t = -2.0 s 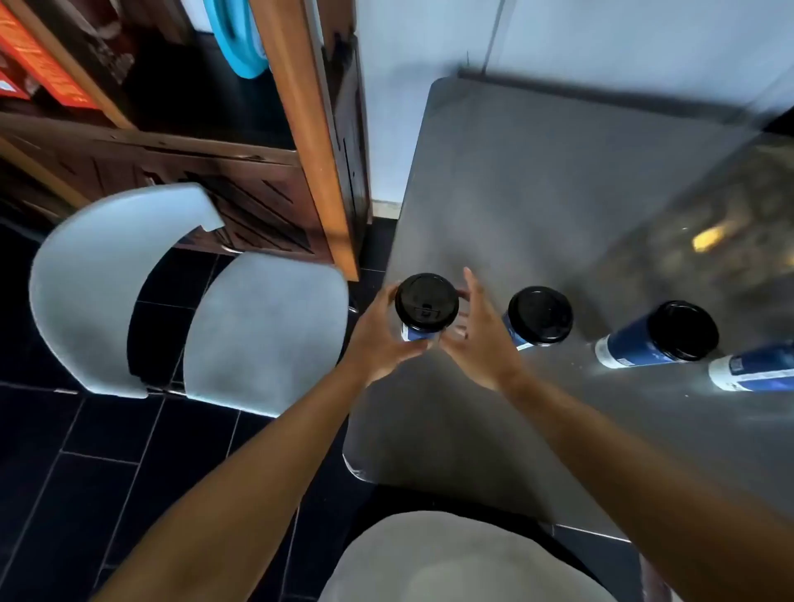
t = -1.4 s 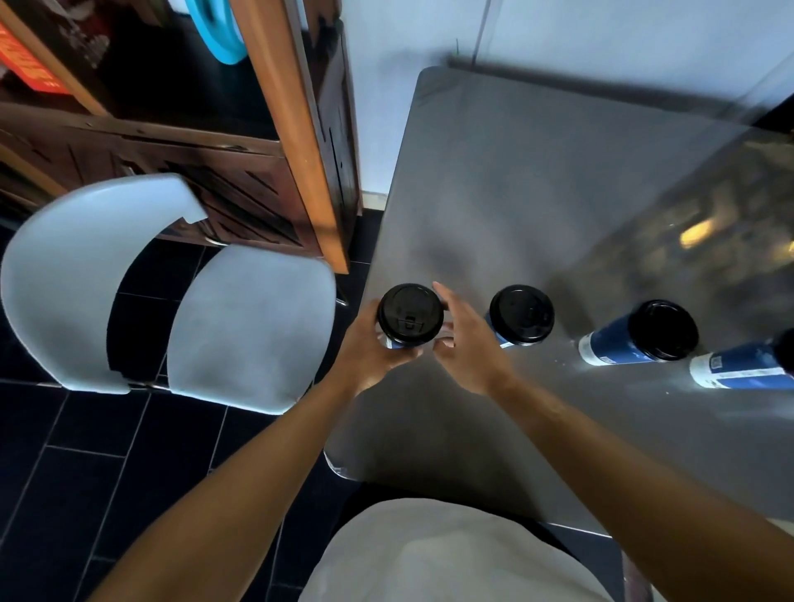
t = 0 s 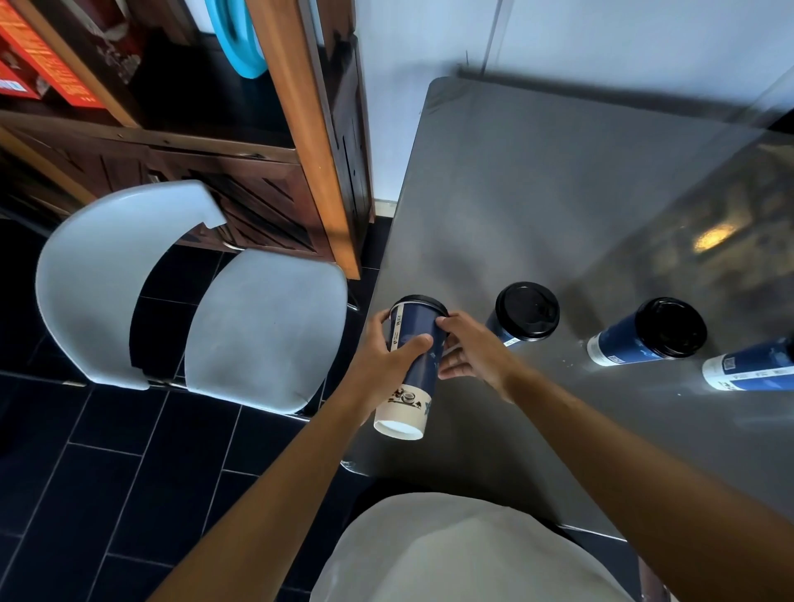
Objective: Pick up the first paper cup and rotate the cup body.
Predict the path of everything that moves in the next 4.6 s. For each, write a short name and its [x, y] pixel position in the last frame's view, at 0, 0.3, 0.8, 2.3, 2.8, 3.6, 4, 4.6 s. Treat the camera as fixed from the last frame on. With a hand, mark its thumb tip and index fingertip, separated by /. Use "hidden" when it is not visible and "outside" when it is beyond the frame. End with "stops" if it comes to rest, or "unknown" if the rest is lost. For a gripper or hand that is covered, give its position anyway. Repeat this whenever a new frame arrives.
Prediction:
blue and white paper cup with black lid: [411, 366] [411, 369] [411, 344] hidden [419, 368] [428, 370] [429, 369] [424, 355]
left hand: [428, 335]/[397, 312] [427, 338]/[394, 316] [427, 381]/[408, 329] [426, 386]/[412, 355] [441, 395]/[415, 342] [436, 329]/[418, 335] [432, 326]/[439, 342] [412, 320]/[428, 334]
right hand: [438, 321]/[432, 331] [436, 325]/[430, 334] [436, 334]/[429, 320] [377, 349]/[384, 339] [403, 313]/[390, 312] [445, 315]/[430, 314] [449, 316]/[440, 329] [451, 310]/[438, 331]

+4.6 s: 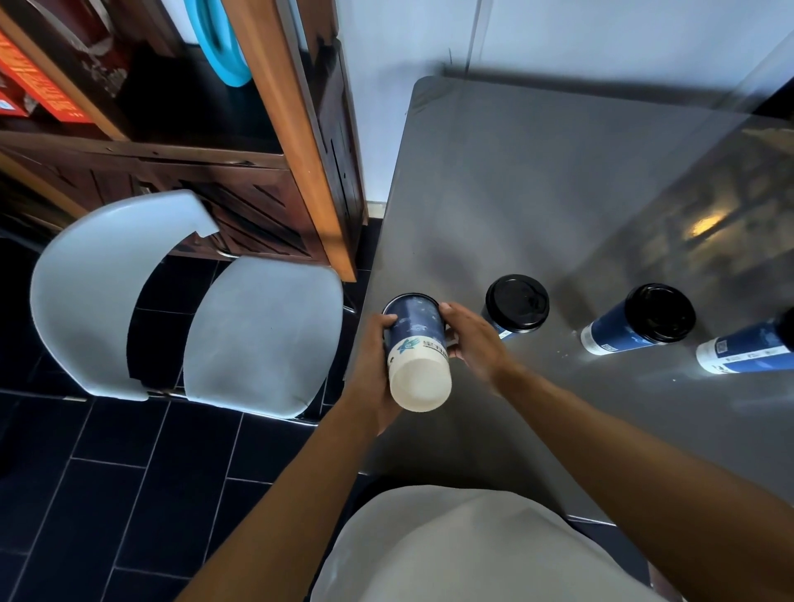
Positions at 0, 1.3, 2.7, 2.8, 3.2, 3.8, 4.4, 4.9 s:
blue and white paper cup with black lid: [417, 351] [427, 364] [402, 365] [403, 363] [416, 371] [423, 358] [413, 259] [433, 164]
left hand: [403, 317]/[421, 331] [406, 319]/[434, 343] [389, 333]/[411, 345] [390, 329]/[413, 343] [411, 326]/[423, 344] [404, 327]/[405, 335] [396, 253]/[392, 241] [425, 176]/[418, 141]
right hand: [442, 306]/[430, 327] [436, 302]/[422, 314] [434, 310]/[416, 319] [432, 307]/[415, 317] [426, 296]/[418, 313] [435, 291]/[421, 307] [423, 238]/[411, 232] [442, 178]/[449, 145]

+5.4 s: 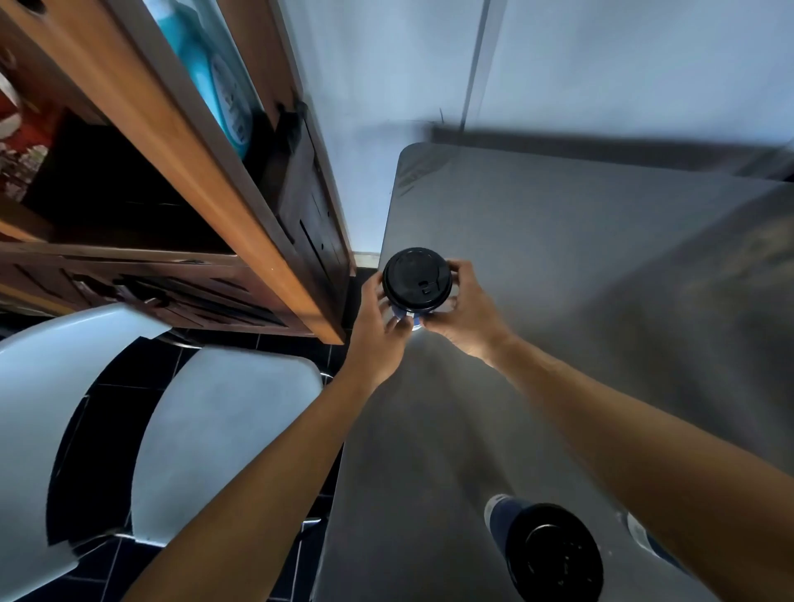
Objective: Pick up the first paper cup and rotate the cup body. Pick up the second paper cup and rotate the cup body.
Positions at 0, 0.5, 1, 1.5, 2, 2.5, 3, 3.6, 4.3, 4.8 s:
blue and white paper cup with black lid: [536, 541] [536, 541] [536, 541] [536, 541] [549, 568] outside outside outside outside outside
left hand: [411, 322]/[391, 275] [410, 327]/[390, 277] [399, 379]/[365, 337] [462, 560]/[465, 476] outside/[545, 535] outside/[549, 570] outside/[555, 588] outside outside/[543, 601] outside/[539, 582]
right hand: [415, 320]/[437, 270] [411, 328]/[424, 286] [452, 348]/[468, 299] [569, 458]/[556, 438] outside/[589, 586] outside outside/[581, 577] outside/[556, 584] outside/[535, 592] outside/[515, 599]

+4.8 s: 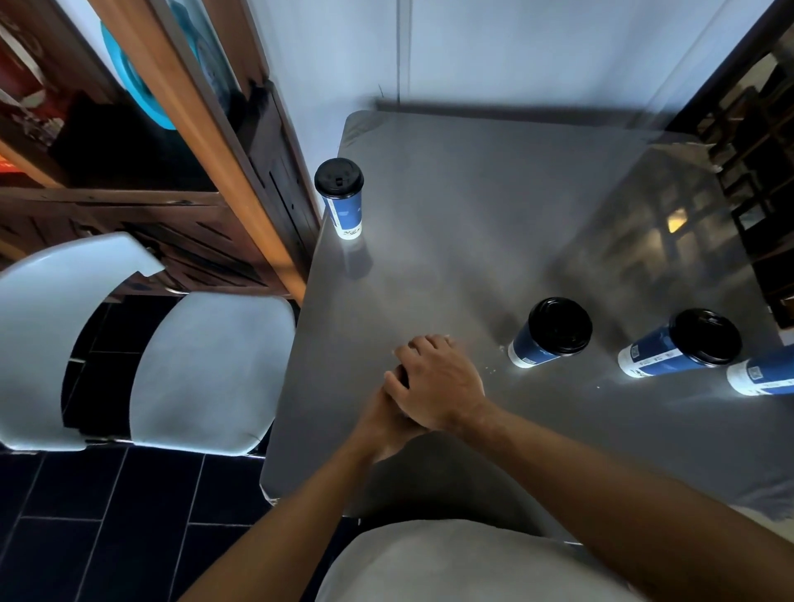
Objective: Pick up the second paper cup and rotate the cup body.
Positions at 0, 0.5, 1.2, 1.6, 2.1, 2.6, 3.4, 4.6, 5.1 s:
blue and white paper cup with black lid: [408, 385] [407, 382] [435, 377] [428, 366] [427, 389] [433, 366] [429, 367] [431, 375] [442, 387]
left hand: [441, 406]/[425, 357] [443, 411]/[432, 361] [433, 354]/[417, 338] [406, 335]/[438, 354] [432, 346]/[439, 361] [419, 338]/[447, 371] [414, 335]/[440, 355] [426, 340]/[452, 359] [445, 342]/[456, 357]
right hand: [389, 371]/[404, 358] [388, 371]/[398, 347] [439, 329]/[419, 312] [444, 327]/[427, 327] [437, 331]/[425, 324] [458, 314]/[443, 331] [453, 318]/[435, 331] [456, 327]/[434, 331] [449, 327]/[431, 336]

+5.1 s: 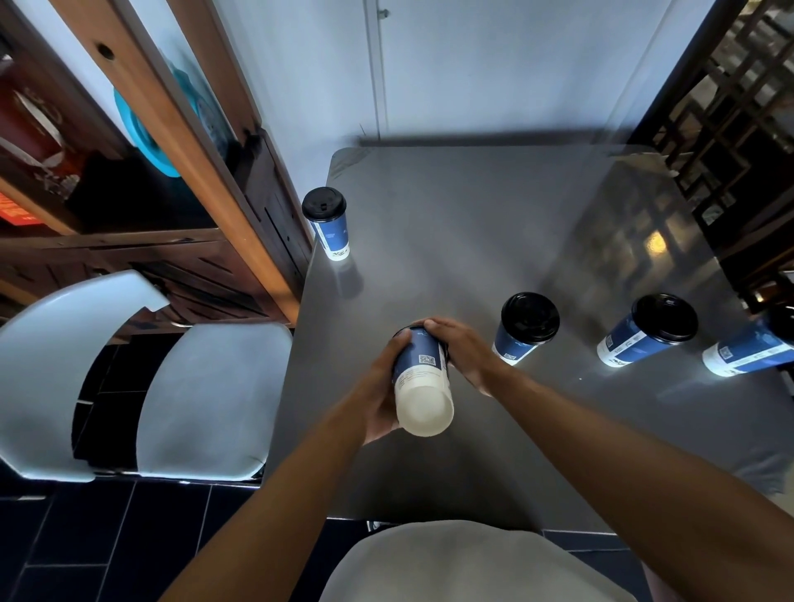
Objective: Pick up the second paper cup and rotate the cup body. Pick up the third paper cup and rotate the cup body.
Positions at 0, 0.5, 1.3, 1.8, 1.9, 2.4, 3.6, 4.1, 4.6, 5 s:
blue and white paper cup with black lid: [421, 377] [419, 368] [399, 317] [423, 230] [424, 221] [422, 222] [417, 230] stops
blue and white paper cup with black lid: [524, 329] [524, 329] [524, 329] [524, 329] [524, 329] [524, 329] [524, 329] [520, 330] [517, 329] [521, 348]
left hand: [418, 333]/[435, 351] [400, 345]/[432, 351] [395, 315]/[388, 296] [413, 244]/[409, 219] [413, 239]/[411, 215] [414, 236]/[410, 217] [401, 280]/[387, 257] [482, 359]/[473, 319] [522, 360]/[505, 310] [527, 343]/[500, 304]
right hand: [425, 323]/[410, 333] [427, 318]/[413, 328] [414, 323]/[413, 292] [429, 248]/[440, 213] [431, 239]/[442, 206] [428, 236]/[432, 210] [470, 245]/[471, 219] [521, 329]/[522, 291] [569, 348]/[543, 299] [560, 325]/[546, 303]

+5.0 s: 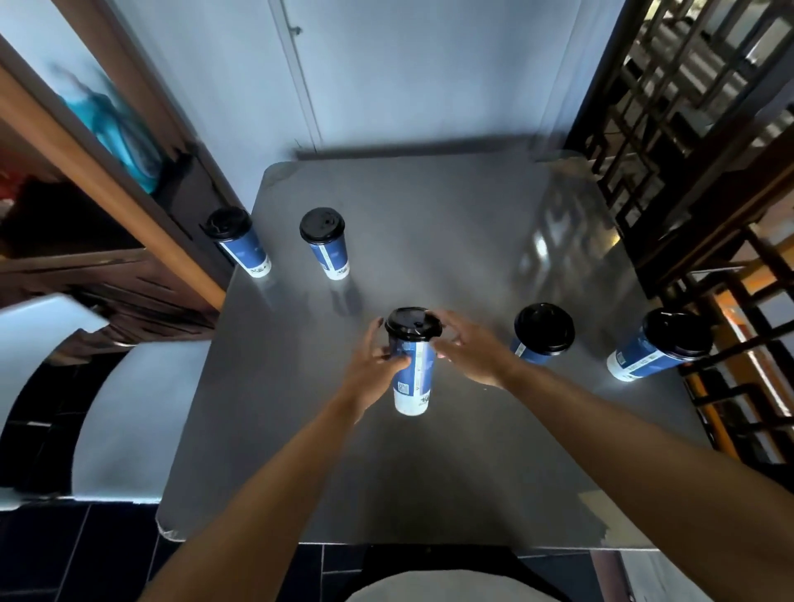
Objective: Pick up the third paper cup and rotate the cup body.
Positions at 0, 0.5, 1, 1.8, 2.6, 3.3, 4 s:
blue and white paper cup with black lid: [413, 361] [413, 382] [408, 386] [418, 406] [409, 415] [400, 423] [421, 394]
left hand: [407, 359]/[387, 319] [399, 352]/[402, 345] [396, 349]/[400, 356] [437, 419]/[426, 371] [399, 463]/[397, 421] [426, 453]/[413, 408] [395, 353]/[430, 371]
right hand: [434, 340]/[425, 317] [436, 330]/[433, 346] [431, 332]/[426, 351] [415, 340]/[428, 356] [371, 420]/[376, 400] [373, 402]/[370, 382] [431, 345]/[416, 348]

